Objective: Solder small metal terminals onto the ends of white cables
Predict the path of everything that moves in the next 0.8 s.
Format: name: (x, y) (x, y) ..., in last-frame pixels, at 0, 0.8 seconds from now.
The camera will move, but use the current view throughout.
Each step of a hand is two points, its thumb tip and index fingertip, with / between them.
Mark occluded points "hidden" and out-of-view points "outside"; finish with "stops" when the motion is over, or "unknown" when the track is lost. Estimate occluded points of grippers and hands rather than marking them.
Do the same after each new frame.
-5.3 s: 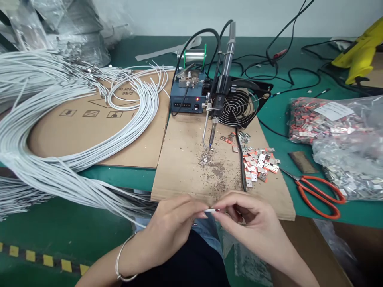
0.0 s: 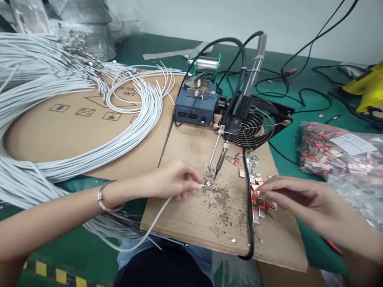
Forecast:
white cable: (199, 187) (205, 180)
left hand: (201, 188)/(203, 190) (208, 183)/(212, 187)
right hand: (267, 197)/(258, 200) (213, 182)/(215, 181)

